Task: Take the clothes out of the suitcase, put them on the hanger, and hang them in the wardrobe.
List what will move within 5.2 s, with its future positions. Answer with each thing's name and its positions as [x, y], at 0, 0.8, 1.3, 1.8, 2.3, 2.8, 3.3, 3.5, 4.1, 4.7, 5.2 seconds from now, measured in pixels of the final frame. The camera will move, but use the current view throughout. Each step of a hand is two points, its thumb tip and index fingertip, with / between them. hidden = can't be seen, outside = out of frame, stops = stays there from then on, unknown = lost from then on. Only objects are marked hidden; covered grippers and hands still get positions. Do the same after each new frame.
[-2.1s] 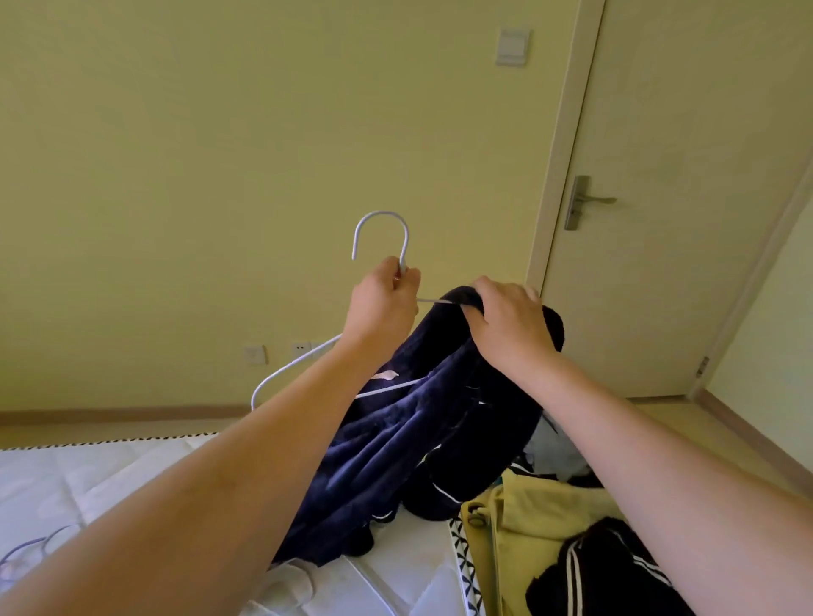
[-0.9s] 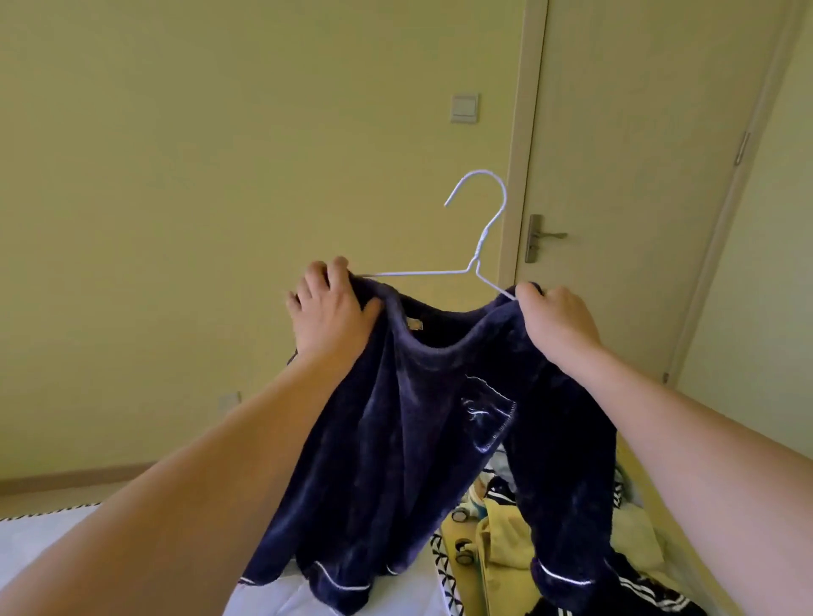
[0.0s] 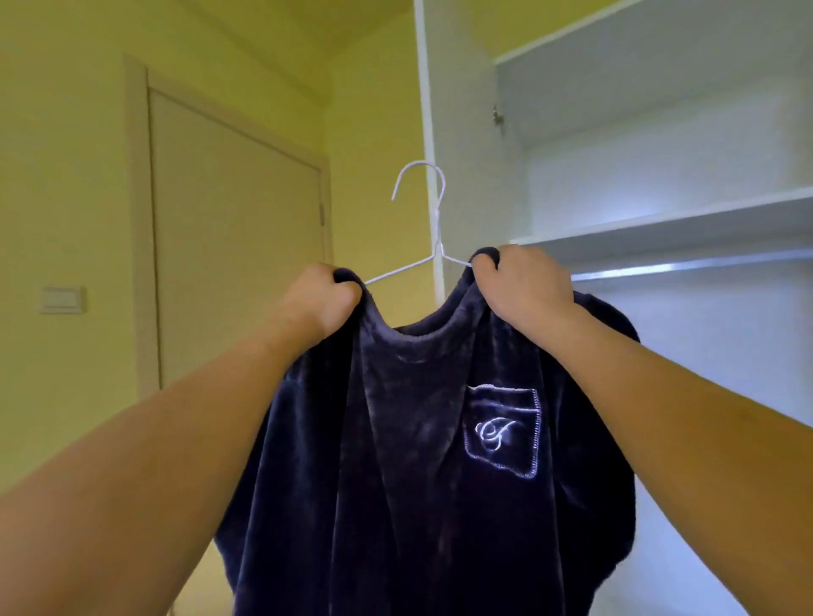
navy velvet top: [419, 464] [715, 438] [717, 302] [707, 333] [713, 332] [695, 338] [638, 343] [614, 355] [581, 348] [579, 351] [576, 360]
white wire hanger: [436, 267] [705, 365] [709, 304] [714, 312] [712, 302] [679, 327] [619, 334] [594, 340] [547, 326] [548, 317] [546, 329]
left hand: [347, 288]/[365, 296] [617, 353]/[640, 355] [601, 261]/[621, 263] [623, 272]/[631, 267] [620, 272]/[631, 256] [709, 310]/[685, 346] [607, 325]/[615, 324] [583, 330]/[588, 335] [558, 327]/[566, 325] [552, 320]/[561, 317] [553, 335]/[551, 335]
right hand: [487, 249]/[498, 278] [686, 329]/[707, 341] [696, 238]/[705, 236] [698, 247]/[698, 250] [702, 242]/[699, 243] [653, 254]/[665, 255] [612, 291]/[612, 286] [595, 306]/[592, 307] [591, 314]/[583, 298] [586, 326]/[577, 308] [591, 342]/[586, 324]

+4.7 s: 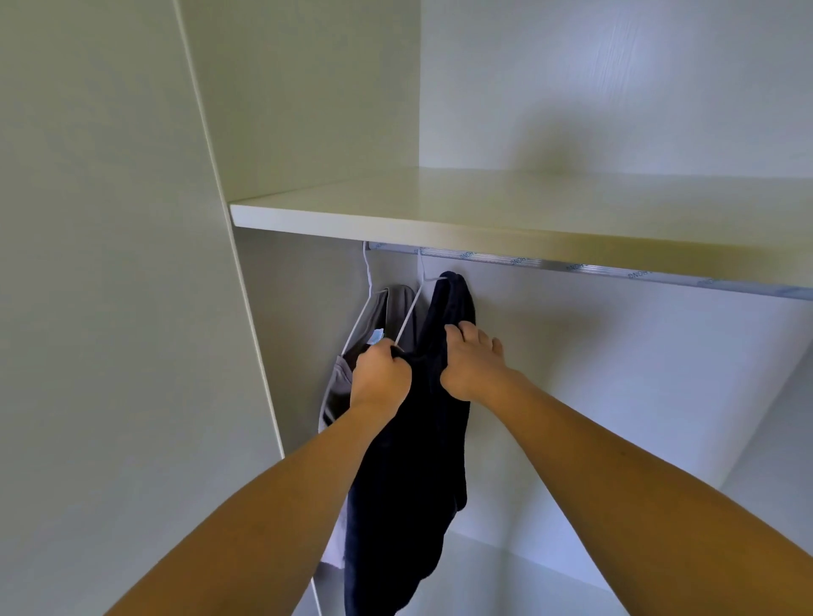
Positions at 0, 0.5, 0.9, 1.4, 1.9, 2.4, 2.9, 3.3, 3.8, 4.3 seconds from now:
navy velvet top: [409, 464] [403, 473] [386, 462] [370, 488] [370, 488] hidden hidden hidden hidden hidden
white wire hanger: [418, 295] [413, 312] [417, 323] [417, 323] hidden hidden hidden hidden hidden hidden
left hand: [387, 359]/[401, 364] [383, 391]/[384, 383] [353, 457]/[348, 449] outside outside outside outside outside outside outside
right hand: [450, 374]/[449, 321] [453, 404]/[458, 353] [419, 448]/[419, 397] outside outside outside outside outside outside outside

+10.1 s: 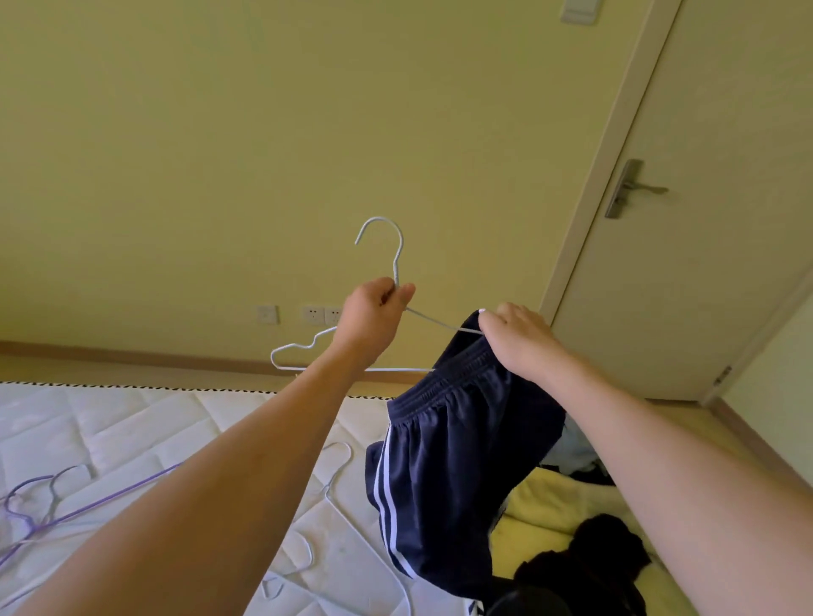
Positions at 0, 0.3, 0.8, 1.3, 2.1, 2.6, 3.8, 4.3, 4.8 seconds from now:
navy track pants with white stripes: [457, 457] [521, 461] [548, 468] [608, 463] [615, 433] [722, 405] hidden hidden hidden
white notched wire hanger: [387, 324] [434, 325] [519, 311] [643, 234] [686, 335] outside hidden hidden hidden
left hand: [406, 283]/[390, 313] [447, 287]/[435, 313] [521, 289]/[511, 280] [618, 372]/[605, 340] [495, 301]/[490, 296] [633, 200]/[606, 237] unknown
right hand: [488, 307]/[499, 334] [547, 315]/[563, 343] [551, 304]/[586, 338] [630, 263]/[675, 316] [697, 357]/[763, 416] outside unknown

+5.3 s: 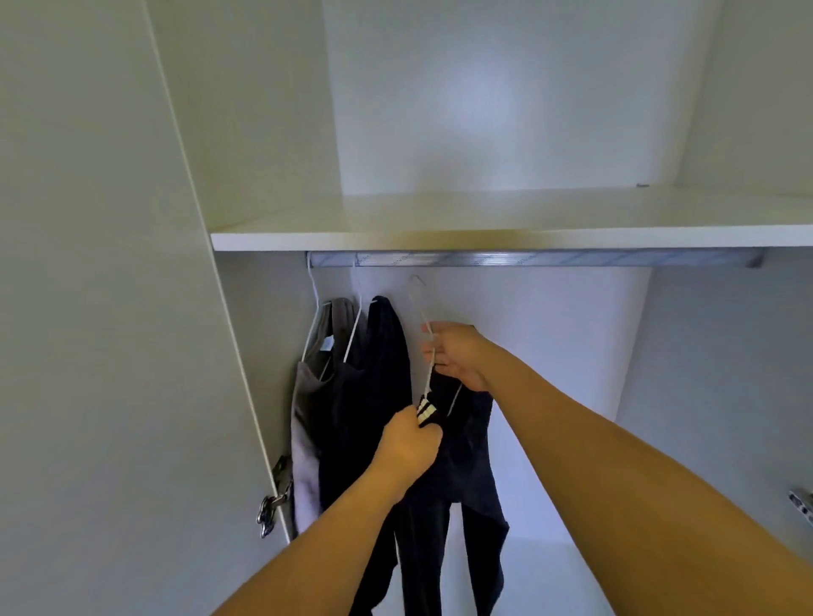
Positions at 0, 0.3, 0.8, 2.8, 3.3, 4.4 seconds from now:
navy track pants with white stripes: [451, 470] [439, 429] [415, 436] hidden hidden hidden
white notched wire hanger: [432, 353] [414, 317] [412, 315] hidden hidden hidden
left hand: [433, 431]/[437, 437] [418, 369]/[425, 373] [414, 369]/[415, 369] outside outside outside
right hand: [432, 341]/[421, 338] [460, 338]/[448, 341] [479, 358]/[470, 329] outside outside outside

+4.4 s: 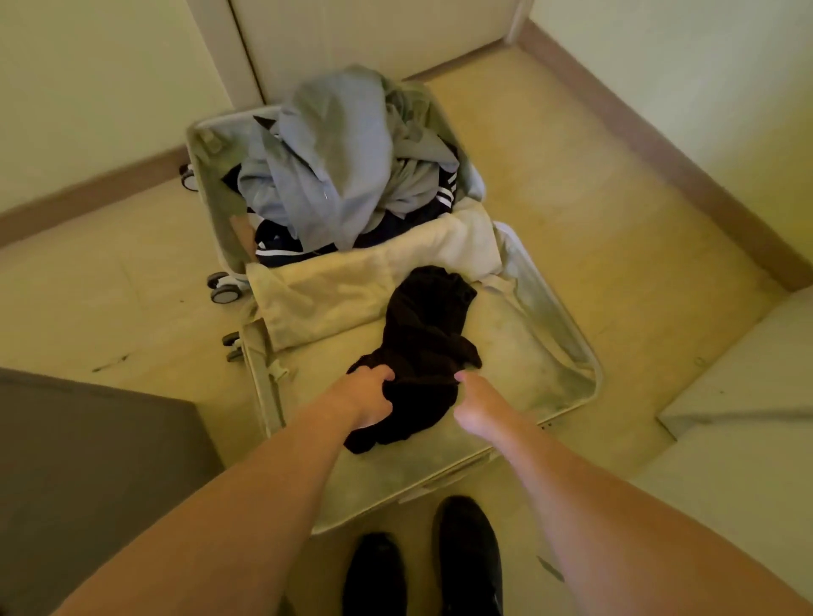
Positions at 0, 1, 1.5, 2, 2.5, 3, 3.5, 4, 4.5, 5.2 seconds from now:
black shorts with yellow logo: [417, 356] [393, 350] [399, 343] hidden hidden hidden hidden hidden hidden outside
left hand: [387, 402]/[390, 367] [387, 404]/[375, 371] [391, 424]/[357, 325] unknown
right hand: [468, 407]/[458, 368] [431, 344]/[425, 353] [422, 280]/[409, 283] unknown

